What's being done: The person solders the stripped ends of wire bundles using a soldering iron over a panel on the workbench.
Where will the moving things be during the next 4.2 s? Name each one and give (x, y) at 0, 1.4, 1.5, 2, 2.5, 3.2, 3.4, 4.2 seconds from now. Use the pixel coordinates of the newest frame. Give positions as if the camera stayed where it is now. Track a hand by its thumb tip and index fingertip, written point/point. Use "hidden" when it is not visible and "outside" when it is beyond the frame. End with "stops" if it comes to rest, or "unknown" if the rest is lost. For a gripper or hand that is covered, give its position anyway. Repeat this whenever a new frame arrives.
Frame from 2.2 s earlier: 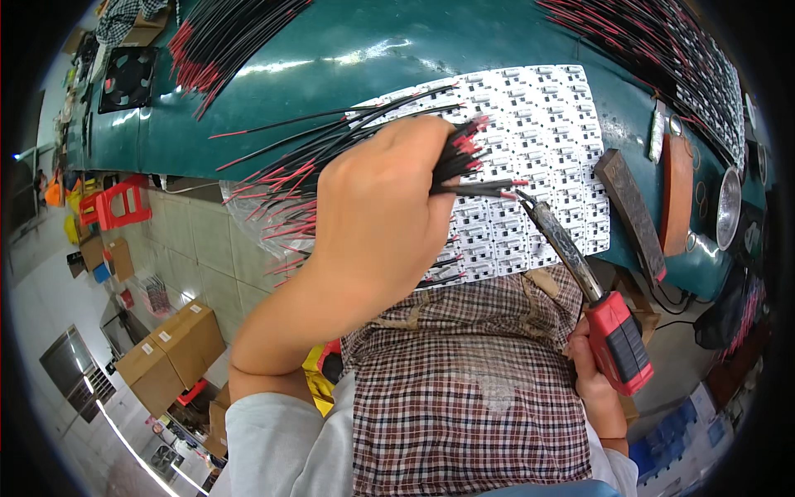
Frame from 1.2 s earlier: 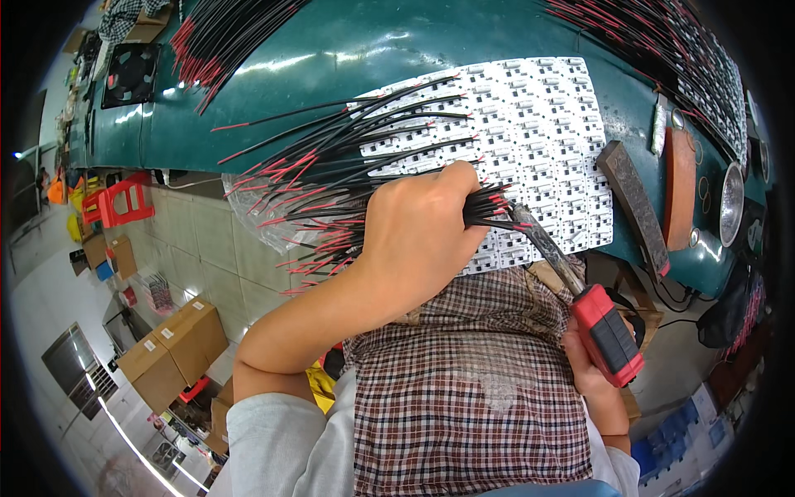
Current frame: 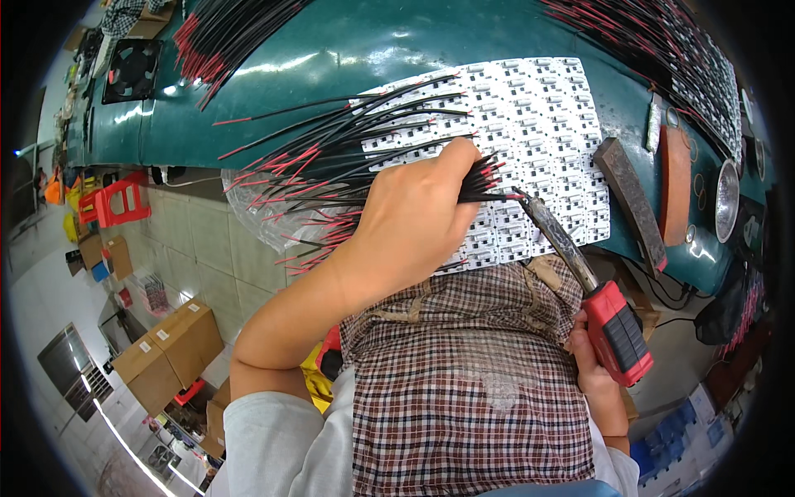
red and black soldering iron: (599, 298) (586, 311) (586, 311) (584, 313) (603, 308) (613, 291) (606, 284) (585, 310)
bundle of black wires with red tips: (404, 201) (408, 231) (409, 231) (410, 230) (406, 213) (246, 78) (229, 80) (410, 239)
left hand: (461, 198)/(466, 171) (482, 217)/(468, 212) (479, 215)/(471, 205) (463, 219)/(471, 206) (460, 210)/(470, 189) (219, 27)/(249, 15) (239, 6)/outside (467, 235)/(471, 215)
right hand: (565, 339)/(575, 318) (564, 341)/(574, 325) (563, 343)/(573, 327) (562, 344)/(573, 329) (568, 342)/(575, 328) (575, 330)/(580, 324) (574, 323)/(579, 316) (561, 342)/(572, 325)

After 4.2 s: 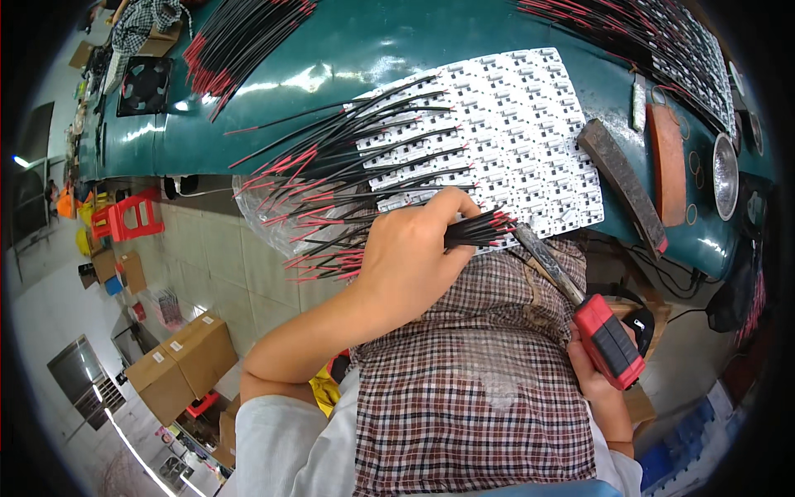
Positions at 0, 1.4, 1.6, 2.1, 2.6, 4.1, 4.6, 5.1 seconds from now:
red and black soldering iron: (589, 311) (583, 310) (582, 313) (603, 311) (606, 324) (580, 317) (609, 311) (634, 261)
bundle of black wires with red tips: (407, 245) (411, 240) (410, 241) (413, 227) (408, 254) (407, 247) (409, 245) (363, 157)
left hand: (464, 240)/(467, 219) (465, 236)/(469, 211) (467, 235)/(467, 211) (465, 219)/(468, 200) (453, 251)/(465, 223) (463, 248)/(462, 230) (471, 249)/(458, 234) (429, 145)/(434, 126)
right hand: (566, 344)/(576, 326) (564, 345)/(573, 329) (563, 348)/(572, 331) (570, 349)/(577, 335) (573, 358)/(583, 338) (563, 351)/(572, 336) (580, 344)/(588, 330) (604, 301)/(607, 292)

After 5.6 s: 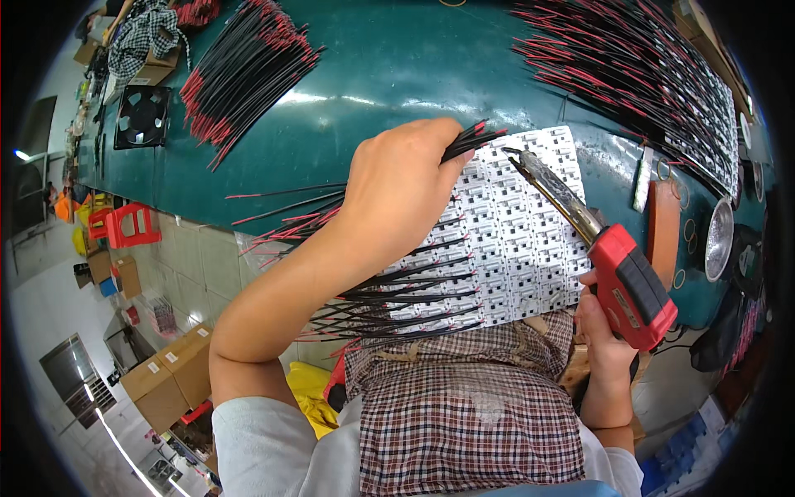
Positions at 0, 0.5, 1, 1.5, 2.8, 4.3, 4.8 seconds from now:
red and black soldering iron: (606, 248) (594, 248) (601, 256) (594, 261) (599, 288) (604, 290) (595, 303)
bundle of black wires with red tips: (391, 184) (397, 188) (400, 190) (410, 162) (401, 214) (407, 209) (393, 177)
left hand: (466, 150)/(448, 143) (475, 167)/(455, 154) (475, 171)/(458, 159) (474, 173)/(458, 159) (479, 195)/(459, 186) (477, 192)/(459, 183) (454, 147)/(445, 130)
right hand: (579, 301)/(590, 276) (567, 303)/(574, 280) (573, 307)/(583, 286) (572, 311)/(581, 291) (568, 334)/(577, 317) (568, 337)/(579, 322) (582, 334)/(591, 320)

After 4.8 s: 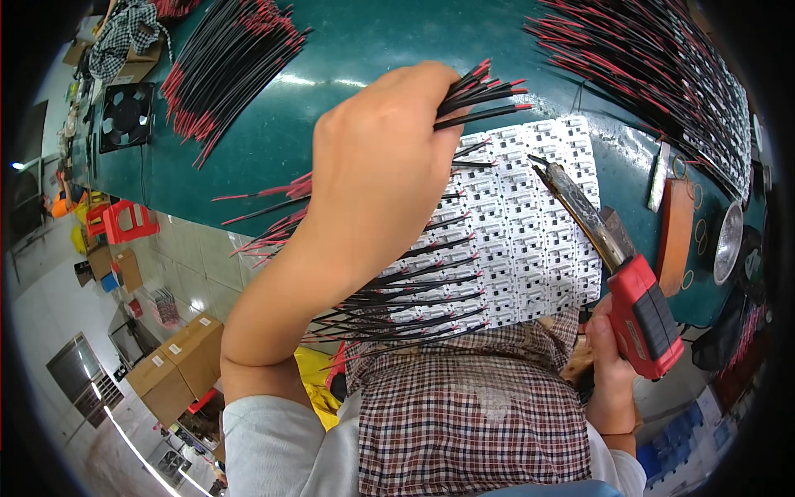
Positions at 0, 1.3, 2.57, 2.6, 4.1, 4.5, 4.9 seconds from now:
bundle of black wires with red tips: (391, 147) (411, 200) (414, 197) (414, 197) (412, 208) stops
left hand: (458, 113)/(448, 96) (485, 188)/(472, 168) (486, 187)/(476, 170) (486, 187)/(475, 171) (471, 199)/(473, 177) (477, 207)/(471, 186) (477, 206)/(472, 189)
right hand: (593, 316)/(602, 302) (574, 331)/(583, 309) (573, 332)/(580, 309) (573, 332)/(580, 310) (577, 336)/(588, 316) (569, 341)/(577, 317) (567, 341)/(576, 316)

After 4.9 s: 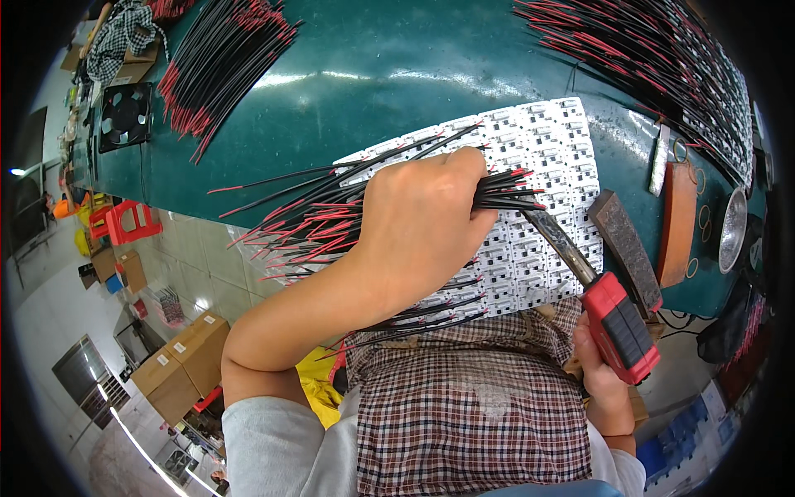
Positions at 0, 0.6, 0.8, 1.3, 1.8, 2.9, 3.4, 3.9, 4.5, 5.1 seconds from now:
red and black soldering iron: (600, 291) (600, 292) (605, 292) (599, 292) (622, 288) (602, 297) (595, 294) (600, 296) (600, 299) (614, 297)
bundle of black wires with red tips: (412, 209) (415, 197) (418, 196) (415, 197) (410, 191) (411, 217) (411, 216) (413, 213) (419, 208) (411, 199)
left hand: (477, 203)/(471, 185) (480, 191)/(462, 188) (482, 192)/(464, 186) (484, 190)/(463, 187) (490, 181)/(471, 170) (483, 202)/(477, 190) (482, 202)/(475, 191) (484, 199)/(473, 188) (492, 197)/(469, 193) (492, 190)/(479, 176)

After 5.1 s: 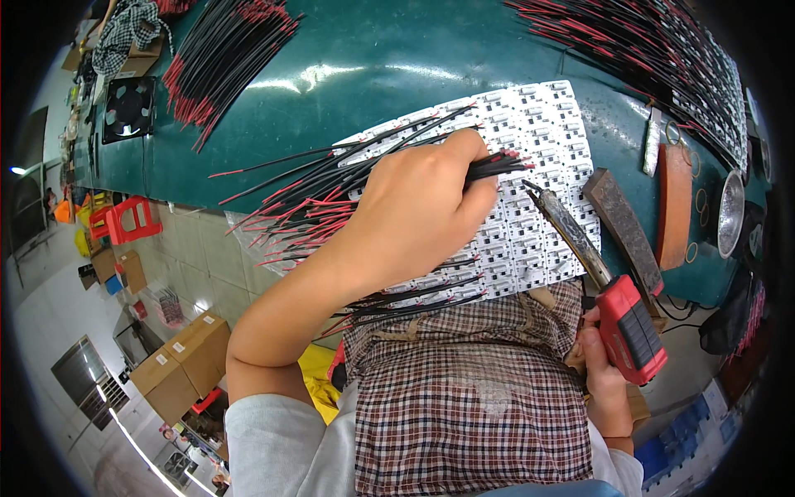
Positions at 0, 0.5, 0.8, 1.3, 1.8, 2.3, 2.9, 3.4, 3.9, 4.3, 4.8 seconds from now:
red and black soldering iron: (614, 293) (617, 295) (602, 301) (592, 304) (594, 307) (603, 306) (614, 307) (592, 314) (588, 310) (590, 314) (596, 315)
bundle of black wires with red tips: (407, 194) (390, 192) (406, 220) (413, 222) (414, 220) (415, 219) (407, 201) (413, 227) (416, 231) stops
left hand: (487, 184)/(475, 171) (468, 169)/(471, 144) (483, 209)/(471, 201) (486, 216)/(469, 206) (491, 212)/(471, 205) (492, 211)/(470, 206) (470, 185)/(468, 172) (483, 224)/(475, 211) (484, 223)/(473, 215) (488, 222)/(477, 208) (488, 223)/(480, 209)
right hand: (578, 335)/(587, 315) (581, 336)/(591, 318) (571, 343)/(580, 320) (568, 341)/(576, 322) (568, 345)/(576, 321) (569, 347)/(577, 326) stops

